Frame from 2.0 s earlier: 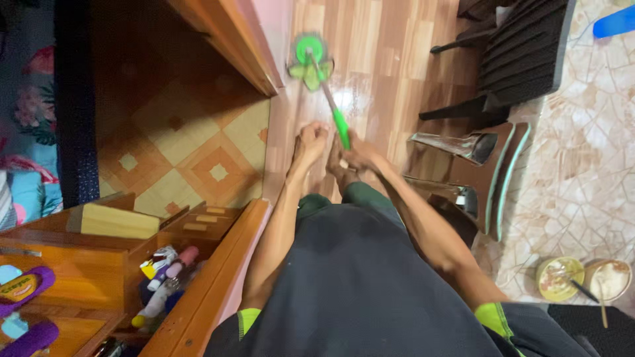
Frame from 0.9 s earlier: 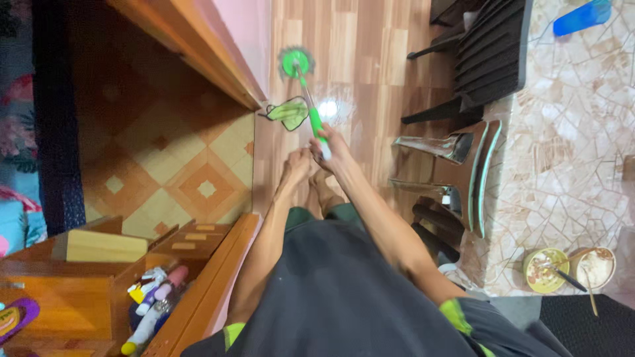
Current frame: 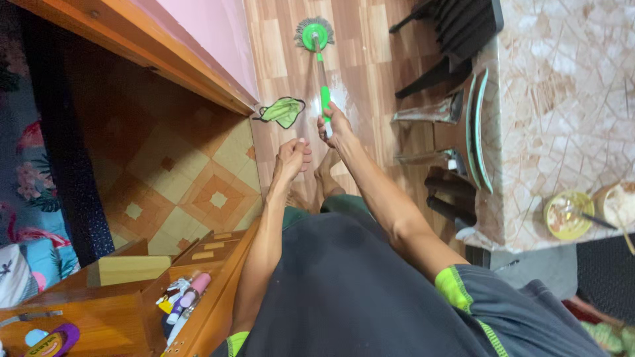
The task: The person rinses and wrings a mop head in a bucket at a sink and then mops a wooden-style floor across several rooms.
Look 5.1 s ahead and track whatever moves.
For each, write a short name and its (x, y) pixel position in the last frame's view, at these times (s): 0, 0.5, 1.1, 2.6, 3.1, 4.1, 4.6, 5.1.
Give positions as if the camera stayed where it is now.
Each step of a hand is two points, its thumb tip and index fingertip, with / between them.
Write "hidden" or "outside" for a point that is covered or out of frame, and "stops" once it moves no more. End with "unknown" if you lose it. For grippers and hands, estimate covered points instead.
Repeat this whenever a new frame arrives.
green spin mop: (321, 71) (342, 133) (377, 160) (417, 95) (382, 156) (335, 233) (308, 193) (296, 141)
green cloth with black trim: (283, 111) (283, 111) (283, 111) (283, 111) (283, 111) (283, 111) (280, 152) hidden
left hand: (302, 141)/(309, 144) (325, 173)/(330, 177) (356, 176)/(362, 180) (349, 193)/(353, 194) (363, 205)/(365, 209) (338, 260)/(342, 259) (308, 271)/(315, 269) (297, 248)/(302, 246)
right hand: (329, 107)/(323, 111) (346, 153)/(341, 157) (378, 183)/(371, 183) (409, 119)/(409, 113) (374, 189)/(374, 177) (355, 265)/(348, 256) (327, 219)/(323, 206) (314, 171)/(312, 159)

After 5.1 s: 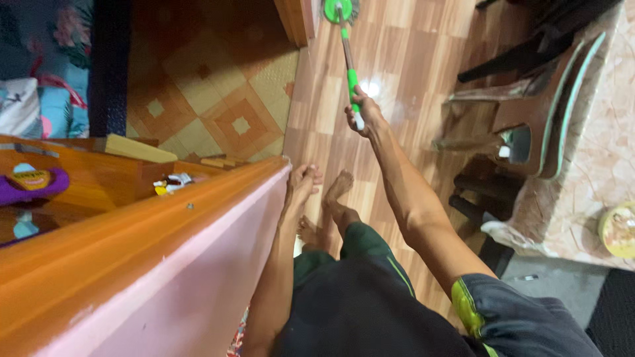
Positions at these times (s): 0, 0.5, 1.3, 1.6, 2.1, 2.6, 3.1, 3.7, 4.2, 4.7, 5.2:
green spin mop: (348, 57) (320, 144) (298, 207) (303, 262) (318, 236) (338, 223) (345, 270) (360, 281) (384, 221) (391, 248) (423, 200)
left hand: (314, 166)/(318, 168) (308, 204)/(313, 205) (293, 265)/(299, 266) (304, 274)/(307, 280) (304, 277)/(307, 275) (314, 288)/(318, 286) (330, 291)/(334, 292) (349, 302)/(349, 308) (341, 286)/(344, 283) (361, 288)/(365, 290) (361, 276)/(362, 279)
right hand: (356, 97)/(357, 86) (330, 189)/(331, 175) (309, 234)/(309, 226) (311, 295)/(307, 281) (324, 270)/(323, 256) (342, 254)/(342, 243) (350, 309)/(348, 296) (362, 321)/(360, 305) (378, 255)/(380, 242) (386, 278)/(384, 267) (417, 236)/(418, 224)

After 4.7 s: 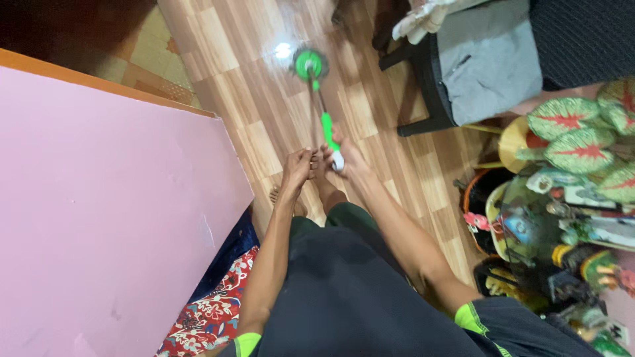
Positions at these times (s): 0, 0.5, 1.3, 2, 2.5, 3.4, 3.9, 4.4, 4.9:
green spin mop: (321, 103) (327, 43) (294, 40) (329, 61) (325, 45) (236, 94) (260, 87) (352, 81) (319, 102)
left hand: (310, 149)/(319, 153) (309, 144)/(315, 150) (291, 151)/(295, 155) (318, 137)/(309, 130) (302, 116)/(299, 118) (191, 119)/(181, 111) (207, 97)/(210, 91) (322, 113)/(324, 102) (274, 124)/(277, 115)
right hand: (334, 134)/(329, 129) (343, 83)/(341, 75) (312, 78)/(308, 73) (336, 98)/(334, 90) (330, 77)/(317, 92) (212, 128)/(210, 111) (229, 108)/(227, 93) (320, 119)/(320, 108) (276, 130)/(276, 113)

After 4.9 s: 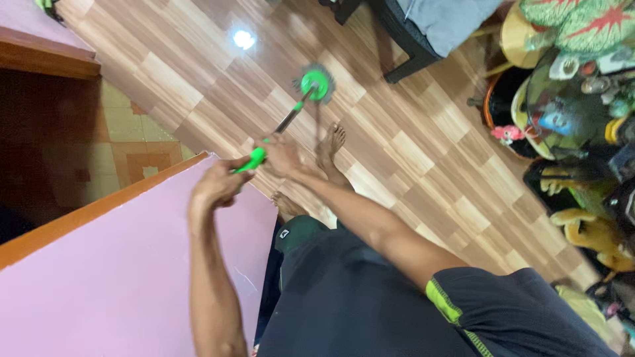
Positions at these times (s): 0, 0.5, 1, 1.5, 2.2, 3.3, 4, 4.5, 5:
green spin mop: (287, 120) (371, 51) (363, 93) (318, 173) (329, 30) (383, 221) (360, 162) (367, 221) (356, 217)
left hand: (252, 173)/(252, 159) (359, 91)/(353, 76) (351, 159)/(347, 146) (317, 232)/(308, 217) (342, 83)/(331, 72) (406, 267)/(388, 257) (399, 193)/(379, 184) (401, 267)/(382, 254) (389, 246)/(377, 235)
right hand: (261, 162)/(253, 147) (357, 100)/(360, 68) (351, 141)/(345, 134) (321, 218)/(306, 202) (370, 108)/(359, 99) (405, 258)/(383, 252) (399, 182)/(382, 166) (393, 192)/(380, 189) (417, 191)/(406, 191)

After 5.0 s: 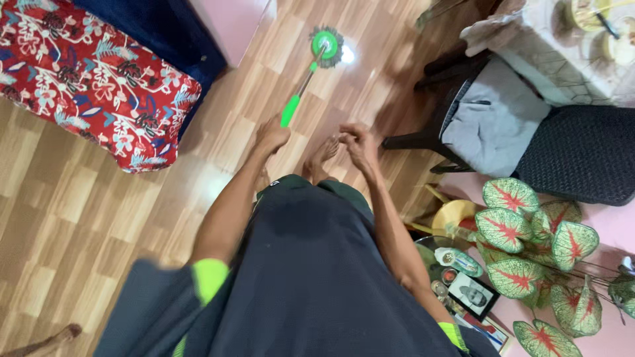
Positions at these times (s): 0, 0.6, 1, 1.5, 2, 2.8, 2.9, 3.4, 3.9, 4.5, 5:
green spin mop: (306, 81) (226, 146) (253, 65) (245, 38) (175, 110) (220, 86) (208, 97) (296, 35) (236, 104) (336, 38) (286, 76)
left hand: (282, 129)/(284, 120) (205, 205)/(200, 189) (229, 112)/(232, 111) (215, 98)/(218, 87) (140, 170)/(145, 150) (170, 133)/(181, 116) (147, 146)/(159, 130) (256, 74)/(264, 67) (178, 152)/(187, 133) (299, 65)/(304, 58) (222, 101)/(237, 86)
right hand: (348, 135)/(344, 127) (272, 142)/(262, 135) (311, 124)/(308, 116) (312, 95)/(310, 88) (222, 123)/(219, 116) (286, 108)/(285, 100) (266, 110)/(264, 102) (327, 122)/(327, 115) (264, 109)/(262, 100) (347, 134)/(347, 126) (267, 97)/(268, 79)

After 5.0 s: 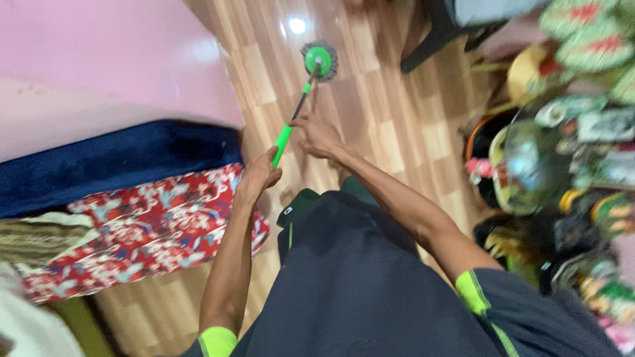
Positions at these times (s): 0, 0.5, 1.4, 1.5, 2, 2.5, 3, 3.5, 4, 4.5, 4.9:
green spin mop: (299, 107) (310, 156) (336, 89) (319, 98) (343, 75) (363, 83) (386, 105) (367, 123) (375, 135) (467, 91) (442, 125)
left hand: (275, 169)/(273, 148) (275, 187)/(273, 177) (301, 136)/(300, 126) (287, 140)/(284, 124) (323, 124)/(319, 109) (326, 109)/(333, 97) (348, 141)/(352, 127) (325, 157)/(327, 142) (330, 177)/(333, 159) (435, 112)/(424, 117) (405, 125)/(393, 129)
right hand: (302, 137)/(291, 123) (280, 190)/(271, 174) (301, 136)/(302, 120) (276, 140)/(279, 130) (314, 120)/(312, 104) (322, 109)/(323, 98) (346, 128)/(347, 121) (326, 145)/(326, 136) (330, 168)/(335, 148) (433, 122)/(422, 118) (403, 146)/(400, 146)

